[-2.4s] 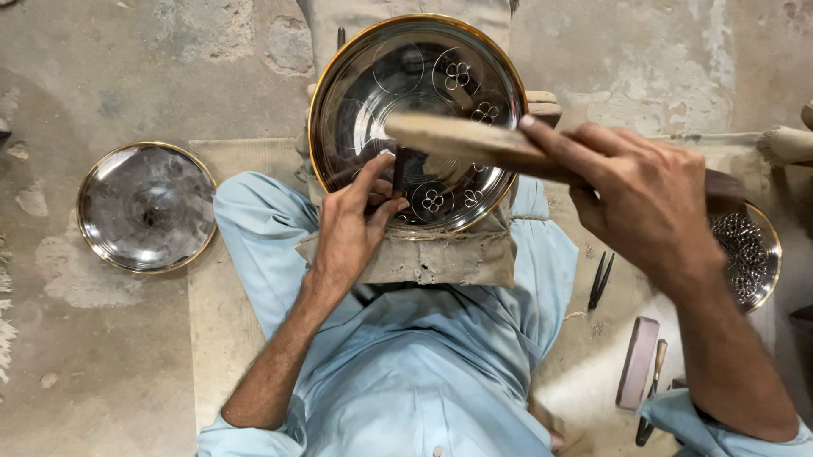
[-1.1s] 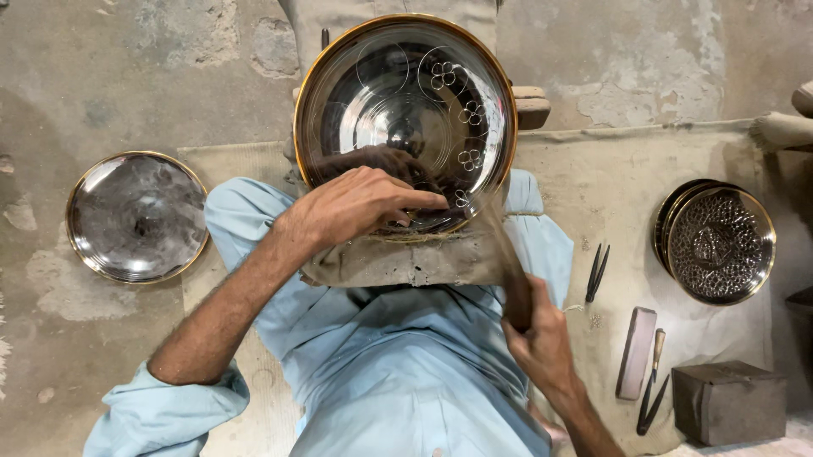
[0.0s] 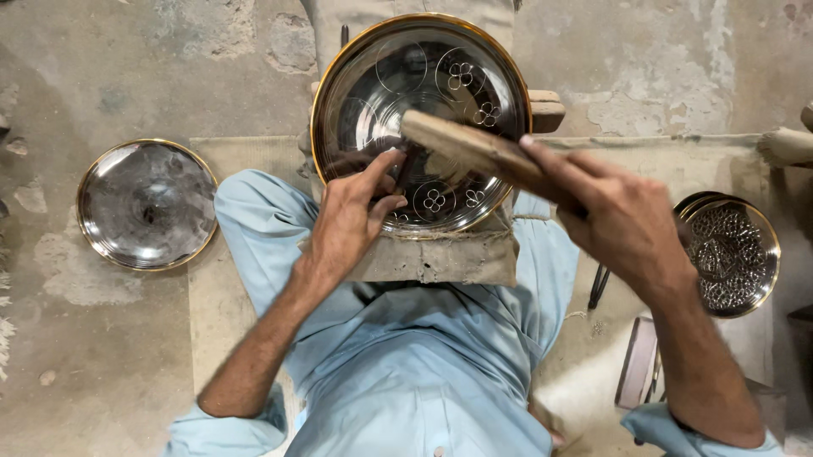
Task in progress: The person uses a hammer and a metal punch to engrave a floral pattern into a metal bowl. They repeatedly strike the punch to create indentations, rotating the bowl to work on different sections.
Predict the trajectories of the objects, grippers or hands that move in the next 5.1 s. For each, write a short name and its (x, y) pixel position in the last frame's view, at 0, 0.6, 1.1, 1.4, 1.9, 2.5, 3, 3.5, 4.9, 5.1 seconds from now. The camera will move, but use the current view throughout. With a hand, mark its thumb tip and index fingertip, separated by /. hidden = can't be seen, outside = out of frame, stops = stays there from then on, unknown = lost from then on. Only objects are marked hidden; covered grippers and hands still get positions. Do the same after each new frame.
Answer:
long wooden bat-shaped hammer: (521, 168) (523, 125) (543, 138) (513, 124) (529, 150) (527, 238) (541, 211) (529, 168) (530, 155) (537, 160)
small dark metal punch: (403, 171) (386, 170) (375, 180) (372, 180) (428, 169) (450, 203) (446, 182) (418, 166) (410, 165) (393, 167)
left hand: (404, 200)/(401, 150) (397, 199)/(380, 153) (392, 200)/(367, 167) (393, 202)/(360, 159) (420, 200)/(434, 153) (420, 214)/(459, 194) (420, 206)/(449, 173) (414, 198)/(414, 151) (409, 196)/(405, 155) (406, 192)/(391, 151)
right hand: (554, 196)/(539, 142) (555, 148)/(527, 84) (539, 138)/(494, 108) (524, 130)/(481, 82) (568, 206)/(572, 147) (541, 266)/(553, 246) (558, 244)/(569, 214) (559, 194)/(550, 139) (573, 176)/(548, 125) (576, 184)/(549, 130)

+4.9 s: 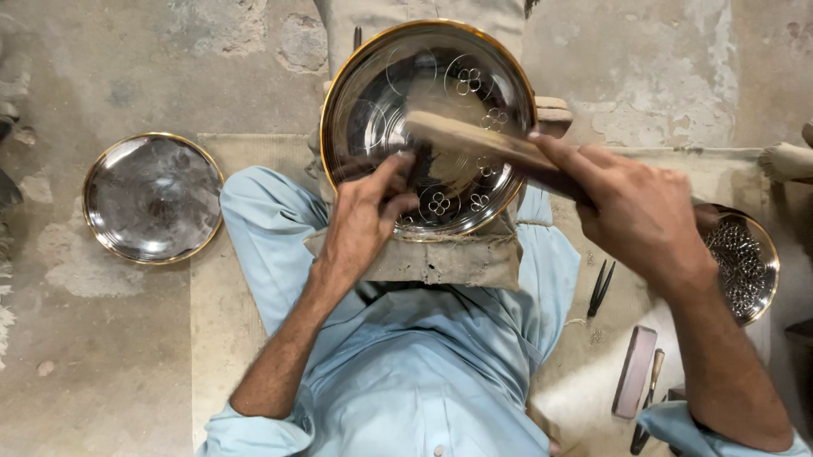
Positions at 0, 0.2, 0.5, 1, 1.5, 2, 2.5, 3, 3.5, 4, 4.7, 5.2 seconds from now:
steel bowl with gold rim and flower engravings: (428, 129) (428, 129) (428, 129) (428, 129) (428, 129) (428, 129) (428, 129) (428, 129) (433, 103) (435, 78) stops
long wooden bat-shaped hammer: (533, 163) (540, 167) (530, 139) (548, 144) (556, 157) (531, 183) (530, 197) (561, 168) (572, 63) (644, 125) (570, 148) (562, 162)
small dark metal punch: (415, 169) (398, 170) (390, 171) (395, 173) (416, 172) (434, 175) (438, 178) (357, 147) (331, 141) (411, 120) (465, 149) (467, 150)
left hand: (413, 200)/(411, 159) (411, 196)/(396, 155) (409, 195)/(386, 159) (412, 197)/(393, 157) (415, 199)/(407, 158) (420, 208)/(427, 163) (421, 210)/(434, 164) (372, 180)/(350, 136) (357, 175)/(331, 129) (417, 158)/(407, 93) (443, 174)/(479, 135) (441, 177)/(473, 131)
right hand: (574, 184)/(552, 133) (577, 192)/(553, 139) (568, 164)/(536, 110) (559, 144)/(515, 102) (578, 168)/(550, 121) (574, 219)/(567, 163) (564, 231)/(567, 185) (527, 206)/(549, 180) (537, 114)/(562, 81) (519, 172)/(550, 148) (581, 198)/(612, 143) (591, 193)/(611, 144)

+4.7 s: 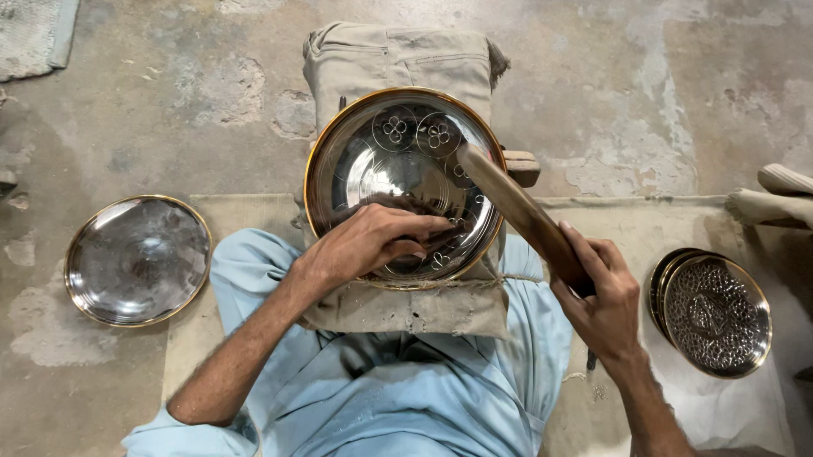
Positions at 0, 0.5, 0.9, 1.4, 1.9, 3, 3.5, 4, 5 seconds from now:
long wooden bat-shaped hammer: (536, 228) (533, 241) (572, 193) (541, 188) (528, 204) (585, 281) (546, 293) (527, 252) (490, 121)
small dark metal punch: (442, 234) (444, 234) (418, 216) (398, 214) (421, 215) (466, 238) (467, 244) (453, 226) (403, 194)
left hand: (425, 255)/(454, 222) (423, 259)/(447, 218) (412, 243)/(415, 201) (411, 239)/(394, 198) (416, 241)/(420, 201) (426, 247)/(469, 225) (426, 241)/(472, 227) (430, 236)/(464, 214) (406, 224)/(395, 181)
right hand: (553, 272)/(569, 225) (563, 267)/(571, 225) (571, 241)/(569, 185) (567, 208)/(540, 156) (565, 238)/(558, 179) (525, 310)/(549, 304) (523, 304)/(540, 292) (534, 289)/(547, 284) (549, 188)/(516, 130)

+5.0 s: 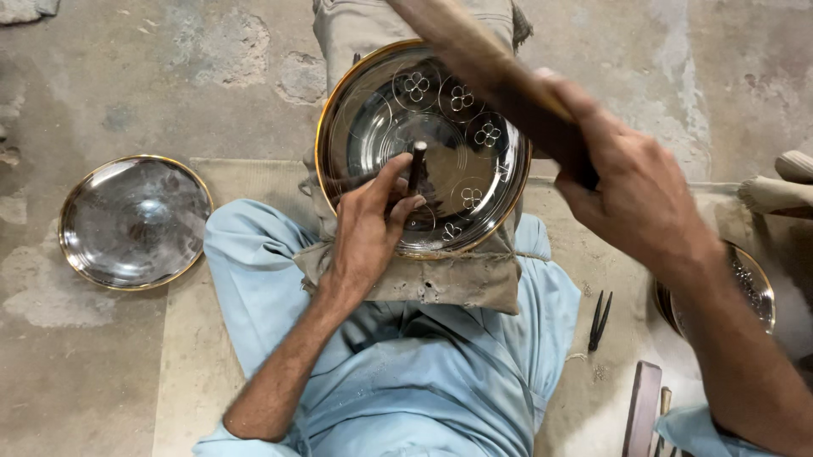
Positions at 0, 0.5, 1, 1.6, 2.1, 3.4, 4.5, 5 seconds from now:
long wooden bat-shaped hammer: (514, 95) (464, 90) (483, 95) (481, 112) (494, 124) (522, 157) (546, 210) (534, 227)
small dark metal punch: (417, 169) (400, 172) (403, 175) (389, 182) (389, 179) (432, 181) (459, 205) (466, 218)
left hand: (417, 201)/(410, 155) (416, 199)/(398, 159) (417, 202)/(407, 162) (416, 201)/(393, 182) (418, 201)/(396, 175) (428, 212)/(426, 165) (440, 224)/(469, 183) (427, 226)/(478, 207)
right hand: (570, 169)/(543, 105) (525, 146)/(494, 87) (539, 153)/(511, 110) (538, 149)/(507, 77) (528, 135)/(485, 86) (579, 201)/(565, 135) (570, 252)/(582, 208) (557, 273)/(574, 244)

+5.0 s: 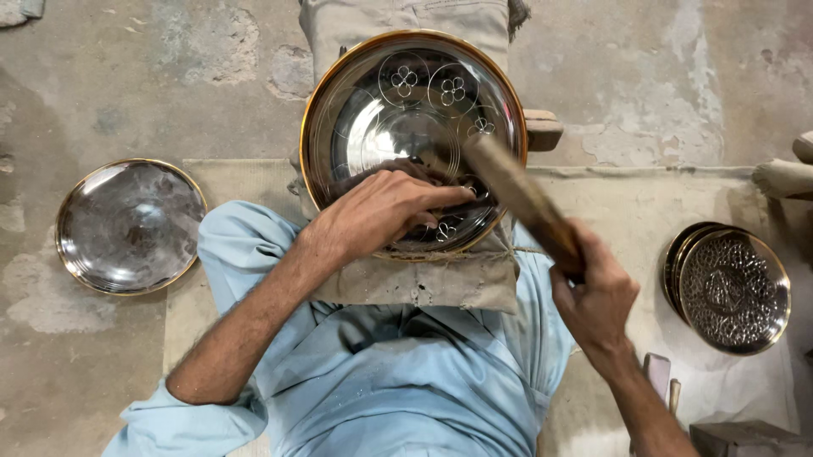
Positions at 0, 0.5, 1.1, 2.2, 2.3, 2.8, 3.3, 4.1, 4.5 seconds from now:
long wooden bat-shaped hammer: (533, 212) (566, 207) (531, 200) (553, 144) (516, 172) (514, 139) (538, 134) (510, 124) (506, 112)
small dark metal punch: (460, 206) (436, 187) (435, 196) (434, 187) (431, 183) (383, 186) (382, 181) (390, 180) (401, 181)
left hand: (420, 216)/(472, 194) (421, 214)/(439, 160) (421, 223)/(449, 176) (415, 212)/(432, 162) (413, 213)/(423, 164) (395, 210)/(375, 166) (399, 210)/(380, 181) (408, 210)/(383, 165) (411, 213)/(397, 169)
right hand: (558, 259)/(575, 229) (556, 259)/(584, 214) (568, 248)/(581, 200) (565, 209)/(576, 145) (565, 201)/(555, 146) (534, 140)/(485, 93) (549, 130)/(489, 93) (547, 134)/(492, 91) (554, 158)/(529, 90)

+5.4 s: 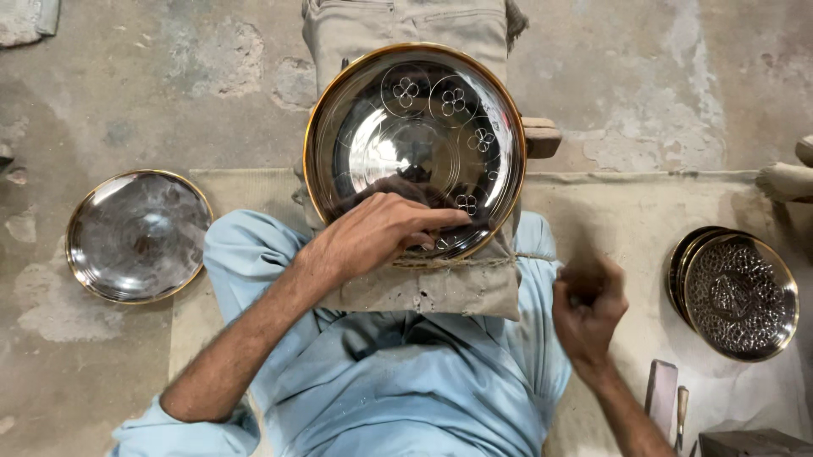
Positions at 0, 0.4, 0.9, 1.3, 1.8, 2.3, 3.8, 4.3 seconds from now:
long wooden bat-shaped hammer: (582, 260) (538, 255) (513, 146) (611, 154) (621, 253) (595, 302) (605, 217) (609, 123)
small dark metal punch: (462, 227) (466, 235) (401, 169) (474, 191) (503, 229) (500, 244) (477, 192) (433, 173)
left hand: (429, 237)/(472, 210) (419, 227)/(468, 223) (404, 209)/(401, 148) (452, 222)/(480, 176) (466, 240)/(516, 217) (463, 235)/(514, 229) (444, 214)/(475, 175) (425, 207)/(426, 162)
right hand: (559, 272)/(568, 260) (552, 274)/(567, 253) (504, 203)/(526, 172) (543, 206)/(565, 189) (557, 291)/(573, 286) (550, 302)/(568, 300) (578, 255)/(607, 220) (605, 193)/(604, 126)

